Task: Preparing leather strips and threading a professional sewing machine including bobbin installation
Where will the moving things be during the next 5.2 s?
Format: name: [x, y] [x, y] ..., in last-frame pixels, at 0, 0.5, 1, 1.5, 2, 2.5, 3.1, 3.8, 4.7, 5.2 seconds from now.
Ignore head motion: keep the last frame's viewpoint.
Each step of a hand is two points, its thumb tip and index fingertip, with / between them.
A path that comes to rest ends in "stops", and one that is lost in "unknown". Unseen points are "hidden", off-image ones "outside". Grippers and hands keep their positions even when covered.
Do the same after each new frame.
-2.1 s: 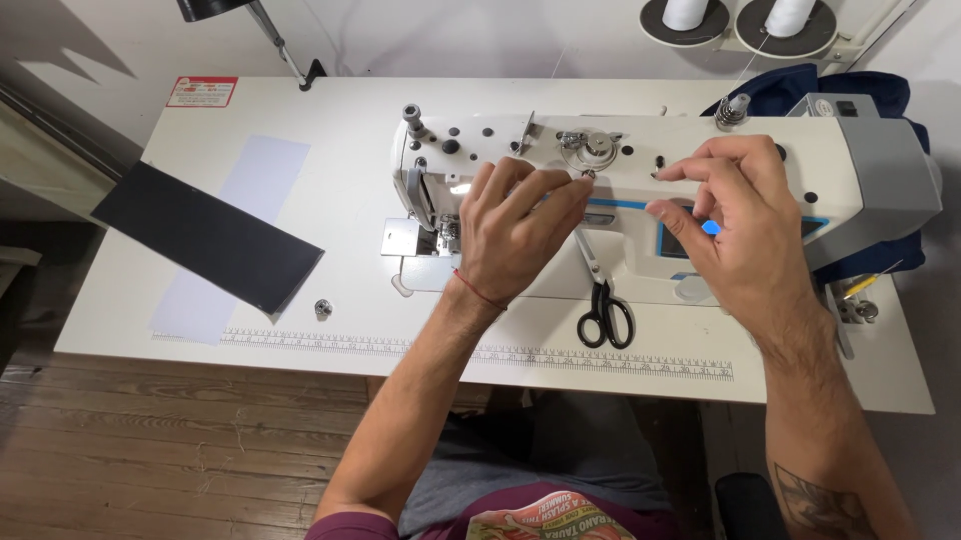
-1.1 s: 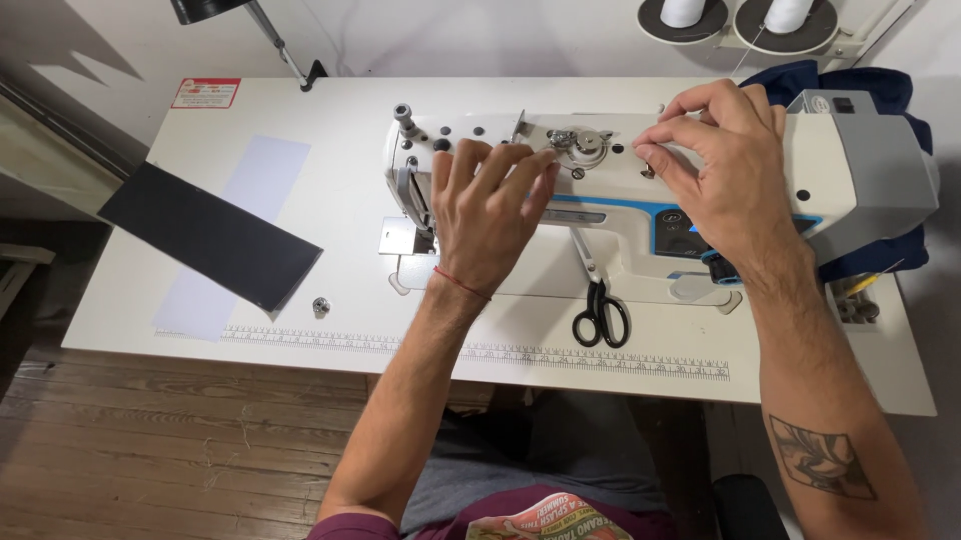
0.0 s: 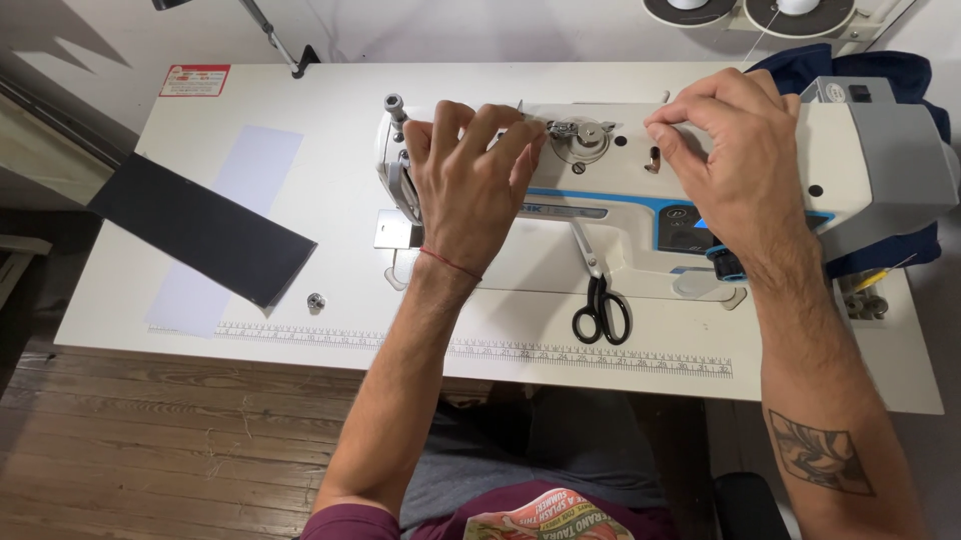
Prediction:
white sewing thread: [601, 125] [559, 131] [576, 133] [552, 163] [555, 288] [535, 401] hidden hidden hidden hidden
left hand: [541, 133]/[533, 134] [545, 134]/[541, 135] [569, 139]/[563, 139] [553, 167]/[541, 162] [555, 288]/[545, 286] [531, 403]/[527, 401] [583, 237]/[565, 174] [598, 232]/[573, 174] stops
right hand: [650, 127]/[652, 131] [647, 136]/[645, 116] [681, 121]/[676, 94] [815, 119]/[809, 80] [767, 272]/[772, 256] [553, 419]/[542, 397] [580, 220]/[605, 173] [588, 213]/[606, 169] stops

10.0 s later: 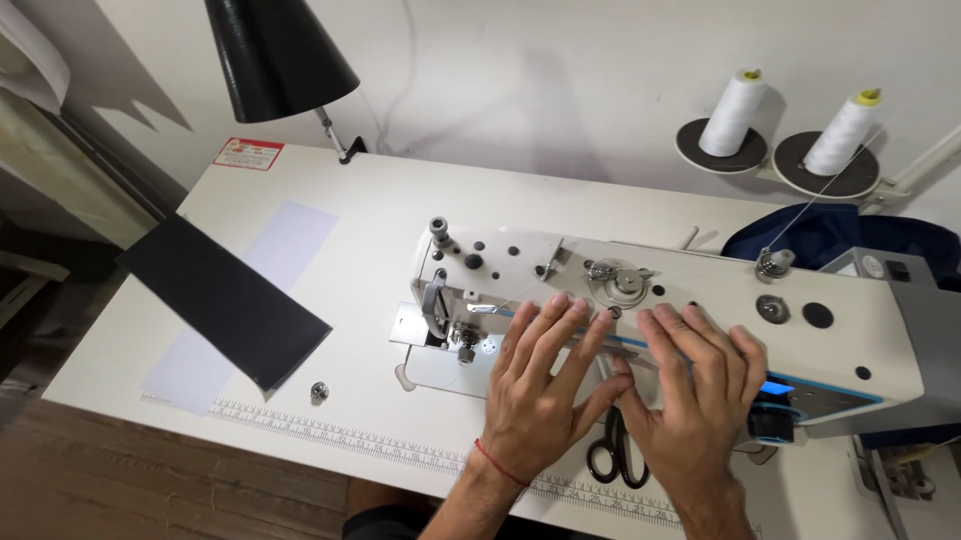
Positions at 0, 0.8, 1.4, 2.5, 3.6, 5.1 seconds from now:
left hand: [628, 374]/[607, 317] [638, 370]/[609, 302] [659, 354]/[621, 270] [660, 359]/[607, 302] [637, 362]/[609, 314] [635, 361]/[611, 314]

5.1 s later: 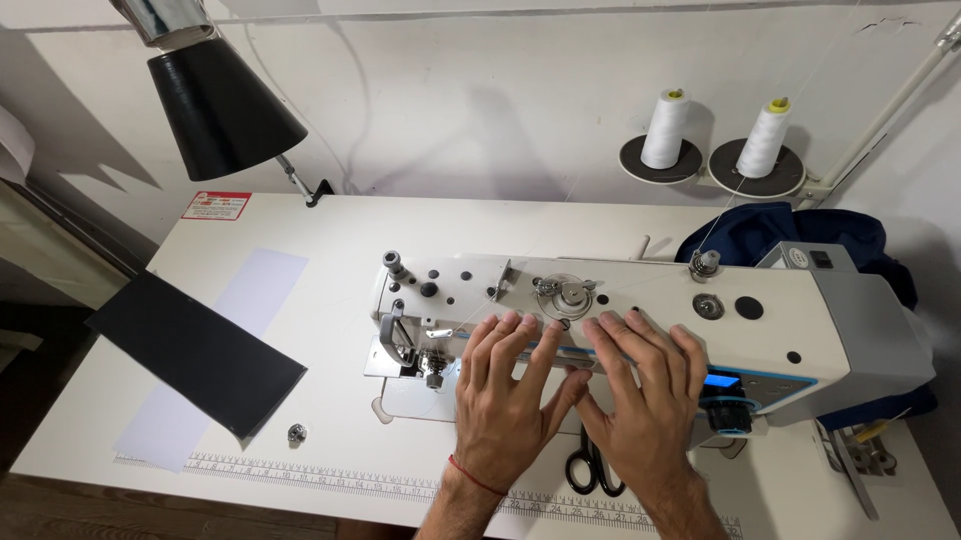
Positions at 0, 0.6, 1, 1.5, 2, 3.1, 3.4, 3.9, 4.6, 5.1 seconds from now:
left hand: [586, 369]/[559, 326] [588, 369]/[558, 327] [592, 375]/[547, 320] [585, 368]/[560, 320] [582, 366]/[559, 320] [581, 364]/[559, 319] [583, 362]/[556, 312] [541, 301]/[541, 272] [544, 298]/[550, 282] [544, 296]/[550, 281]
right hand: [572, 361]/[589, 322] [573, 362]/[585, 325] [575, 367]/[607, 323] [579, 361]/[591, 321] [576, 363]/[587, 321] [574, 361]/[583, 319] [578, 371]/[598, 322] [598, 274]/[604, 270] [596, 280]/[603, 281] [598, 275]/[606, 285]

